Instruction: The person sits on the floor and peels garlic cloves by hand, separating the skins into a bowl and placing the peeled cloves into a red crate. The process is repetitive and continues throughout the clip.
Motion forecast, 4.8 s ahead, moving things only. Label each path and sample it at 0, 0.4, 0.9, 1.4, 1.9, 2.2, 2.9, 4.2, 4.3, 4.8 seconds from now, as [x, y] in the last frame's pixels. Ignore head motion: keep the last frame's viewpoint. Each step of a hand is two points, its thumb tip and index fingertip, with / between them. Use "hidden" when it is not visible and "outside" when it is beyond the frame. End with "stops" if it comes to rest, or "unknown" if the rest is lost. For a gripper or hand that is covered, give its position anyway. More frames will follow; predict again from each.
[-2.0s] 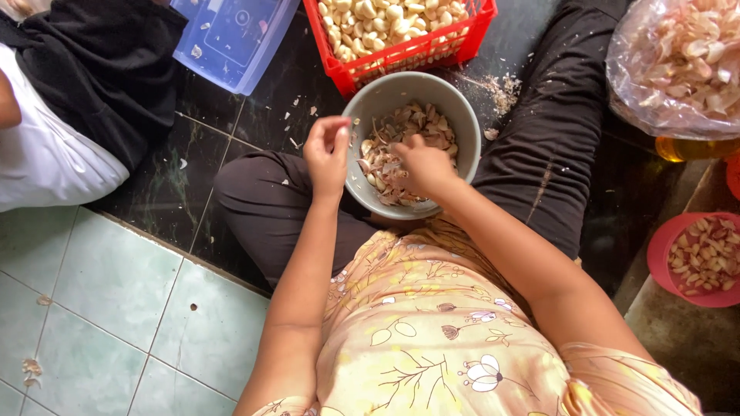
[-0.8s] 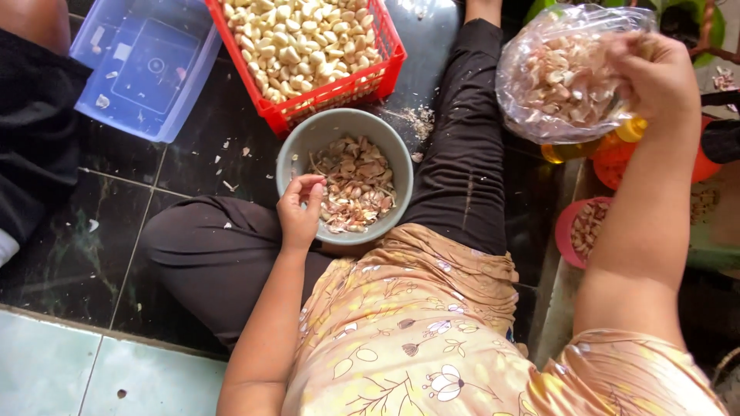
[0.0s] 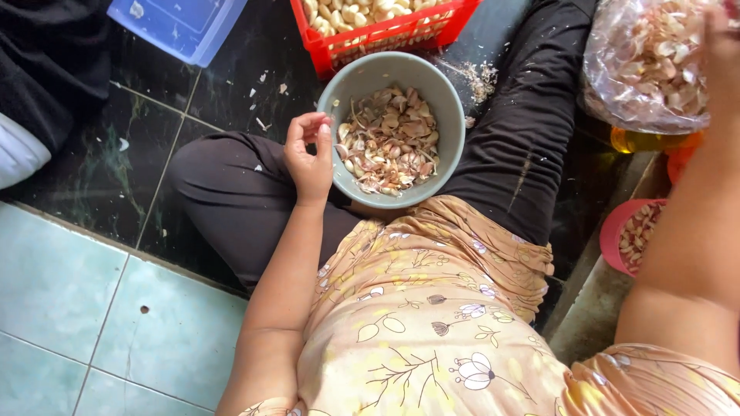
small paring knife: hidden hidden hidden [411, 128] [432, 130] [425, 129] [402, 171] hidden hidden hidden
garlic clove: hidden hidden hidden hidden hidden hidden [388, 158] [387, 160] [389, 156] [371, 152]
left hand: [324, 125]/[323, 115] [323, 134]/[311, 116] [323, 132]/[314, 121] [370, 153]/[378, 146] [358, 152]/[353, 150] [366, 158]/[360, 155] [390, 163]/[378, 146] [380, 167]/[376, 154] [385, 170]/[380, 153] [372, 156]/[363, 147]
right hand: [637, 23]/[657, 19] [395, 168]/[409, 117] [373, 154]/[367, 131] [406, 141]/[402, 128] [416, 140]/[417, 128] [412, 139]/[420, 127] [401, 170]/[388, 140] [399, 159]/[392, 150] [405, 151]/[398, 140] [395, 171]/[387, 153]

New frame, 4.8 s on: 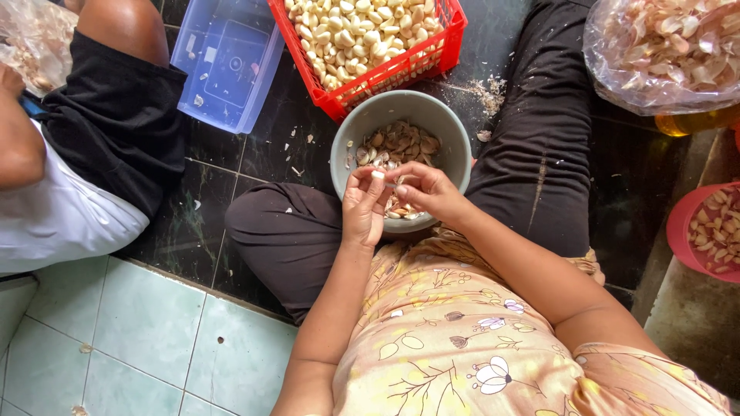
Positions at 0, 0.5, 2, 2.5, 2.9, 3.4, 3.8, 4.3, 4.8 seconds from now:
small paring knife: hidden hidden hidden [387, 186] [402, 166] [419, 143] [448, 142] [429, 143] [436, 144]
garlic clove: [378, 174] [375, 173] [381, 177] [378, 182] [390, 176] [391, 187] hidden hidden hidden
left hand: [379, 178]/[371, 171] [375, 177]/[367, 172] [381, 178]/[377, 171] [376, 180]/[374, 183] [388, 179]/[384, 173] [392, 189]/[393, 175] [401, 137]/[405, 134] [409, 166]/[410, 162] [413, 165]/[414, 166]
right hand: [398, 189]/[389, 174] [398, 184]/[388, 175] [397, 182]/[387, 164] [388, 186]/[380, 173] [399, 174]/[393, 168] [421, 150]/[418, 134] [423, 145]/[429, 144] [420, 150]/[420, 144] [426, 151]/[416, 139]

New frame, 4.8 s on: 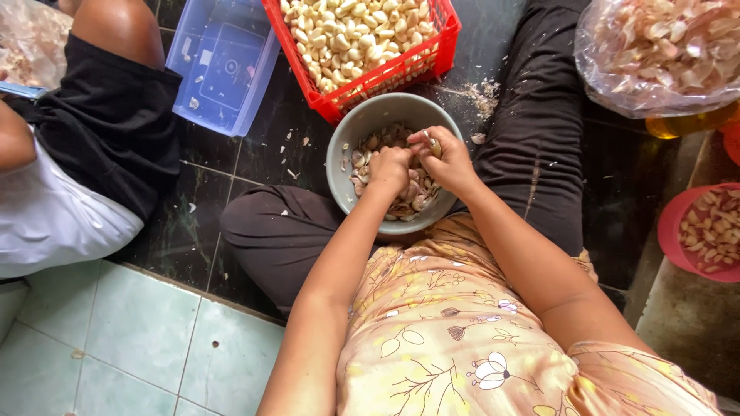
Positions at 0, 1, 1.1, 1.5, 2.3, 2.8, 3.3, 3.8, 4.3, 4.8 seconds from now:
small paring knife: [432, 144] [393, 186] hidden hidden hidden hidden hidden hidden hidden hidden
left hand: [409, 166]/[411, 167] [380, 176]/[376, 166] [381, 178]/[378, 170] [385, 180]/[379, 176] [388, 185]/[383, 173] [383, 182]/[372, 168] [377, 175]/[369, 164] [381, 176]/[371, 174] [388, 181]/[377, 166] [384, 178]/[377, 165]
right hand: [422, 152]/[412, 139] [398, 179]/[385, 154] [395, 181]/[382, 162] [390, 178]/[381, 169] [399, 167]/[398, 171] [394, 178]/[387, 160] [386, 179]/[380, 161] [386, 178]/[379, 161] [398, 173]/[391, 146] [408, 163]/[399, 142]

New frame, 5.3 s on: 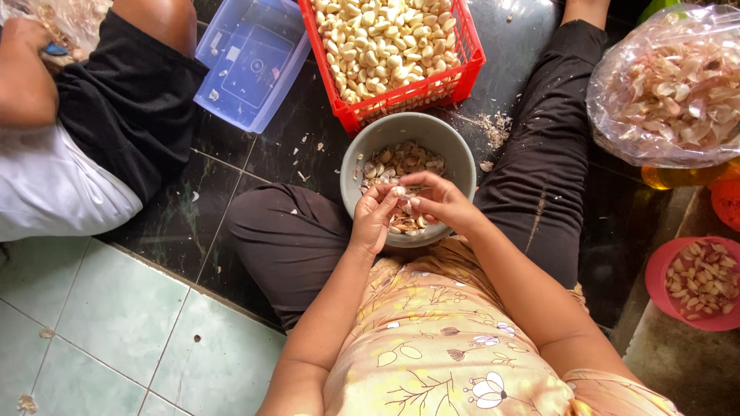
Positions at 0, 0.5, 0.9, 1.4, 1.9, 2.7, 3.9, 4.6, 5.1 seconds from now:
left hand: [398, 193]/[397, 186] [397, 192]/[398, 189] [399, 193]/[399, 184] [404, 198]/[389, 186] [407, 198]/[393, 184] [389, 134]/[381, 106] [398, 198]/[392, 187] [401, 195]/[392, 187] [387, 177]/[391, 152]
right hand: [411, 199]/[403, 177] [411, 190]/[405, 180] [413, 187]/[408, 180] [417, 189]/[410, 170] [409, 193]/[403, 185] [429, 175]/[428, 161] [413, 197]/[402, 183] [413, 196]/[404, 180] [434, 183]/[440, 159]

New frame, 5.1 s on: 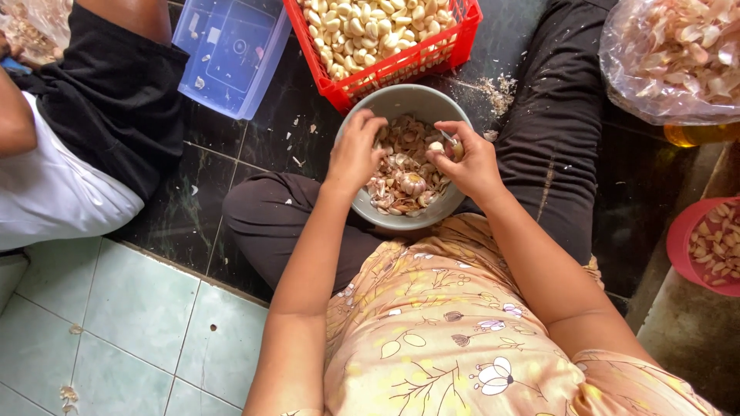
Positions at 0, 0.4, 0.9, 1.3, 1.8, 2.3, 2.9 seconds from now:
small paring knife: [451, 143] [449, 141] [407, 174] [402, 172] hidden hidden hidden
left hand: [381, 153]/[383, 126] [391, 146]/[394, 148] [393, 167]/[385, 156] [394, 171]/[388, 167] [404, 176]/[394, 171] [397, 178]/[394, 165] [401, 180]/[392, 157]
right hand: [431, 156]/[436, 130] [431, 153]/[431, 135] [411, 172]/[400, 151] [402, 173]/[391, 155] [404, 171]/[400, 164] [406, 168]/[403, 167] [418, 156]/[414, 149]

